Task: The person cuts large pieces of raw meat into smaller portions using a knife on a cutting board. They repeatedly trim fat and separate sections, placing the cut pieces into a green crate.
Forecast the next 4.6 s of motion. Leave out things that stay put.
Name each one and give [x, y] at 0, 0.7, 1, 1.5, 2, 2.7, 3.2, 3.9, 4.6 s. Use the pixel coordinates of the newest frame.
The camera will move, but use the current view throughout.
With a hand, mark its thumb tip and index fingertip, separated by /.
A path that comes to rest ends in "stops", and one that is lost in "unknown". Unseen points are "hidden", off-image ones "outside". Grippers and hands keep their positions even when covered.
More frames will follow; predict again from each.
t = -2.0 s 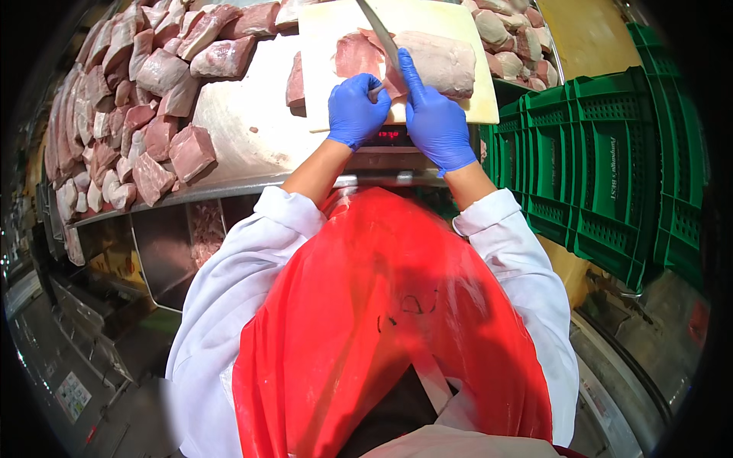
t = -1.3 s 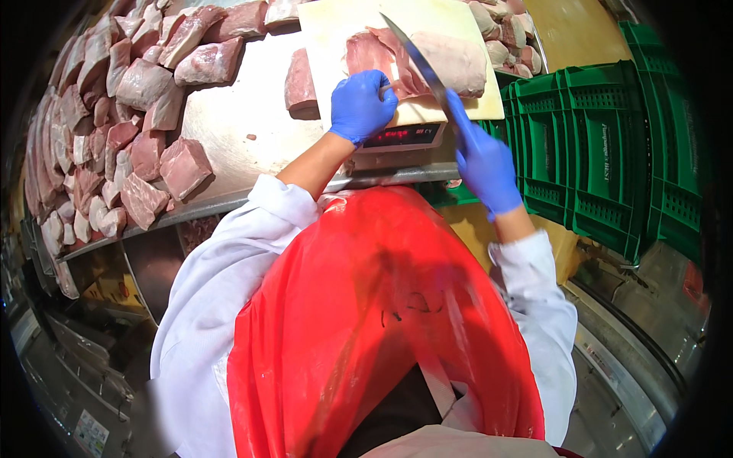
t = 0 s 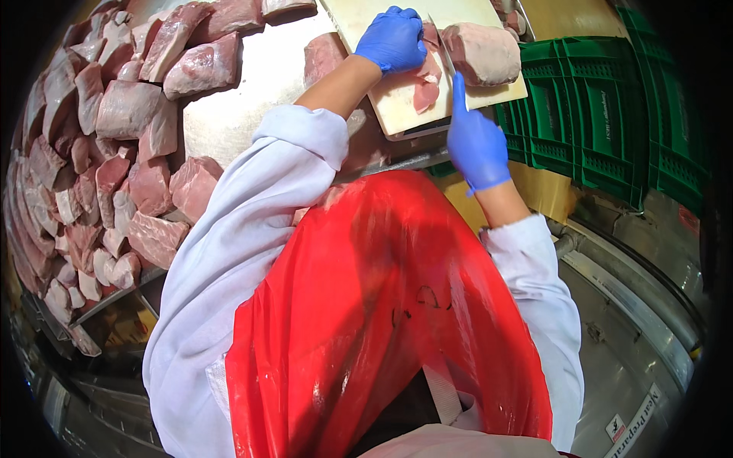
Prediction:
large kitchen knife with black handle: [450, 69] [492, 146] [501, 152] [497, 125] [491, 109] [506, 56] [501, 21] [502, 102] [480, 80]
thick pink pork end slice: [425, 63] [392, 64] [400, 70] [200, 144] hidden hidden hidden hidden hidden
left hand: [416, 42]/[414, 35] [433, 55]/[428, 29] [412, 71]/[395, 47] [164, 171]/[168, 154] [185, 302]/[185, 321] outside/[448, 8] [391, 54]/[384, 33] [392, 37]/[377, 27] [404, 65]/[402, 68]
right hand: [460, 124]/[462, 79] [496, 191]/[507, 156] [504, 188]/[514, 157] [507, 155]/[510, 124] [504, 145]/[508, 110] [500, 56]/[503, 49] [496, 23]/outside [532, 133]/[521, 103] [517, 111]/[491, 82]

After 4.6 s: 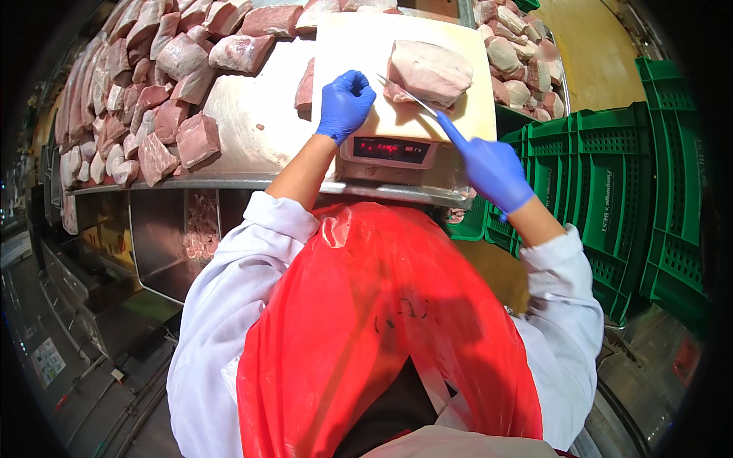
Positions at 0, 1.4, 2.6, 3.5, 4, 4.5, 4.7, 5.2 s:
large kitchen knife with black handle: [433, 112] [410, 44] [418, 130] [542, 210] [508, 204] [485, 197] [522, 203] [476, 110]
small pink meat trimming: [396, 93] [317, 44] hidden [493, 124] [485, 136] [189, 145] [144, 197] hidden
small fatty meat scrap: hidden hidden [386, 78] [552, 200] hidden hidden hidden hidden
left hand: [368, 88]/[366, 91] [295, 44]/[302, 32] [378, 65]/[372, 55] [501, 132]/[498, 123] [532, 126]/[532, 108] [175, 99]/[179, 87] [121, 173]/[124, 171] [220, 81]/[219, 68]
right hand: [476, 158]/[442, 115] [416, 86]/[424, 42] [441, 194]/[434, 140] [523, 234]/[543, 223] [498, 219]/[511, 208] [482, 227]/[493, 200] [512, 225]/[535, 203] [455, 126]/[468, 117]

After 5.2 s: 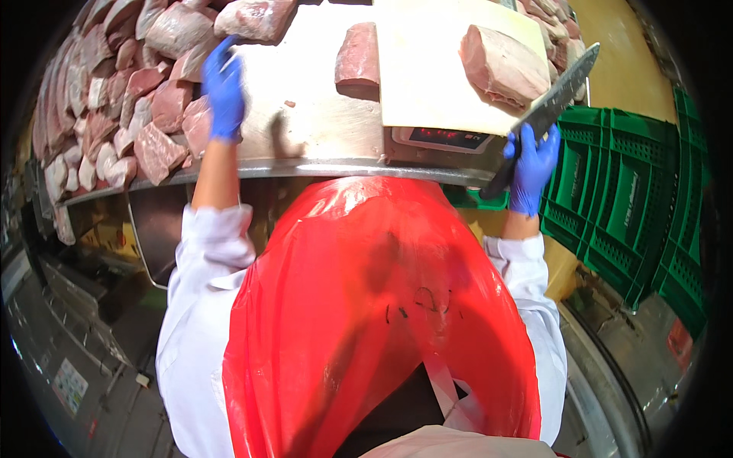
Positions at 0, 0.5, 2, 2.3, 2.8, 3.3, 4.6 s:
large kitchen knife with black handle: [544, 112] [544, 90] [516, 41] [487, 51] [497, 40] [504, 189] [564, 179]
thin pink meat slice: hidden hidden [482, 56] [470, 55] [473, 54] [447, 37] hidden
left hand: [238, 56]/[234, 40] [498, 42]/[503, 41] [466, 48]/[458, 46] [459, 46]/[453, 44] [469, 51]/[464, 44] [442, 23]/[437, 18] [492, 60]/[505, 10]
right hand: [523, 125]/[534, 116] [529, 92]/[537, 90] [517, 47]/[525, 36] [477, 75]/[500, 57] [493, 46]/[515, 34] [508, 254]/[520, 205] [549, 195]/[564, 179]

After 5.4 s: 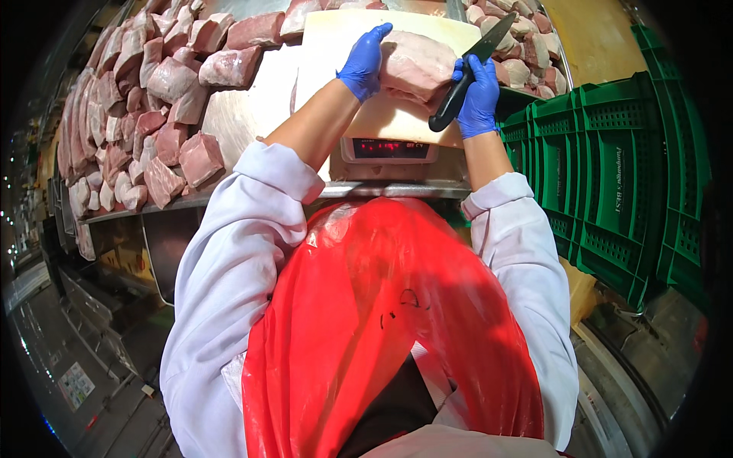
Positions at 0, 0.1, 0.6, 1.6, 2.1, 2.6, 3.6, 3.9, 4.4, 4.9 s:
large kitchen knife with black handle: [474, 57] [478, 44] [448, 55] [407, 65] [418, 147] [376, 54] [491, 162] [422, 72] [414, 87] [484, 171]
large pork loin piece with fat cap: [417, 66] [410, 46] [395, 57] [395, 57] [395, 57] [395, 57] [395, 57] [382, 64] [396, 76] [401, 77]
left hand: [385, 27]/[397, 34] [366, 13]/[375, 2] [339, 38]/[338, 29] [373, 66]/[363, 61] [355, 68]/[351, 69] [382, 61]/[379, 57] [388, 2]/outside [360, 45]/[362, 32] [277, 73]/[292, 73] [395, 106]/[393, 91]
right hand: [470, 56]/[472, 52] [470, 50]/[473, 44] [439, 81]/[455, 50] [409, 101]/[426, 58] [421, 184]/[429, 137] [363, 110]/[379, 73] [464, 173]/[493, 150] [412, 71]/[422, 58] [423, 112]/[425, 62] [479, 200]/[494, 155]

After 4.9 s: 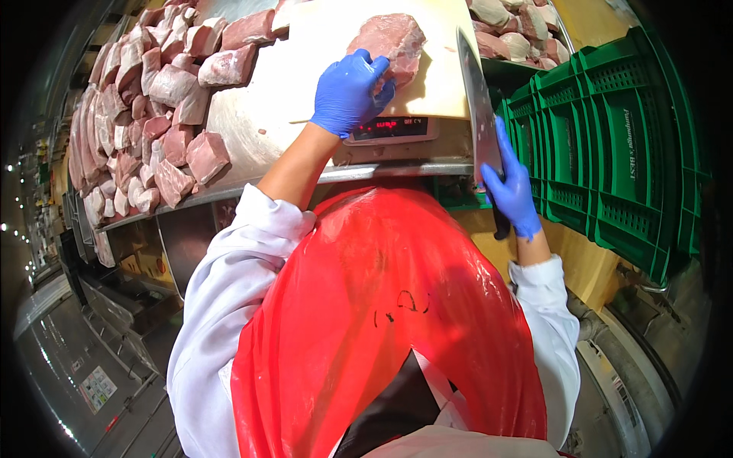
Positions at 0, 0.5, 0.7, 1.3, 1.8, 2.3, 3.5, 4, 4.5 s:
large kitchen knife with black handle: [486, 140] [371, 80] [380, 155] [407, 78] [469, 35] [400, 183] [391, 84] [407, 163] [516, 210]
large pork loin piece with fat cap: [387, 50] [383, 49] [383, 49] [403, 48] [410, 60] stops
narrow strip of meat: hidden hidden hidden hidden hidden hidden [342, 34] [265, 5] hidden
left hand: [386, 80]/[381, 66] [344, 64]/[342, 66] [306, 49]/[305, 51] [412, 21]/[413, 17] [370, 91]/[363, 91] [320, 55]/[312, 43] [325, 34]/[328, 30] outside [541, 33]/[531, 22]
right hand: [483, 170]/[494, 123] [380, 120]/[388, 73] [394, 197]/[406, 148] [385, 81]/[437, 75] [458, 50]/[481, 19] [421, 211]/[422, 174] [384, 111]/[414, 72] [394, 192]/[431, 149] [501, 225]/[535, 205]

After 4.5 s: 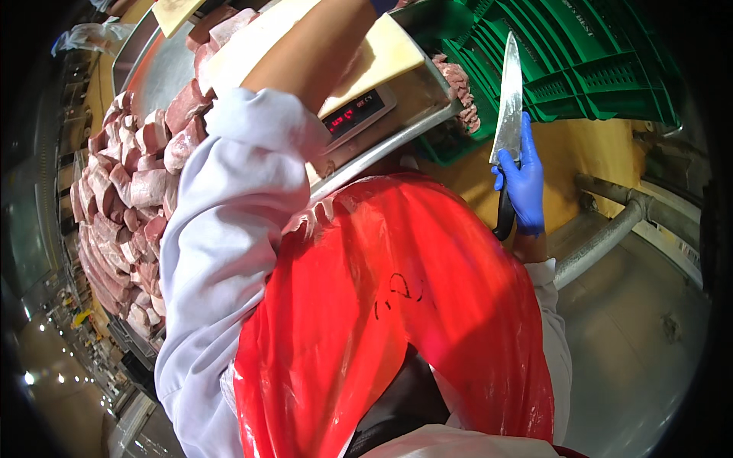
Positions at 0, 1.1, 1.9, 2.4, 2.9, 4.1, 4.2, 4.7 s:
large kitchen knife with black handle: [507, 132] outside [441, 49] [345, 61] [436, 67] [378, 55] [345, 59] [435, 20]
left hand: outside [311, 81]/[311, 86] [326, 43]/[306, 51] [292, 57]/[288, 64] [325, 50]/[303, 57] [281, 102]/[281, 104] [284, 91]/[284, 93] [309, 101]/[278, 100]
right hand: [500, 152]/[522, 117] [345, 11]/outside [457, 74]/[432, 20] [360, 74]/[339, 40] [453, 91]/[436, 38] [427, 59]/[359, 38] [378, 57]/[323, 47] [487, 35]/[412, 1]

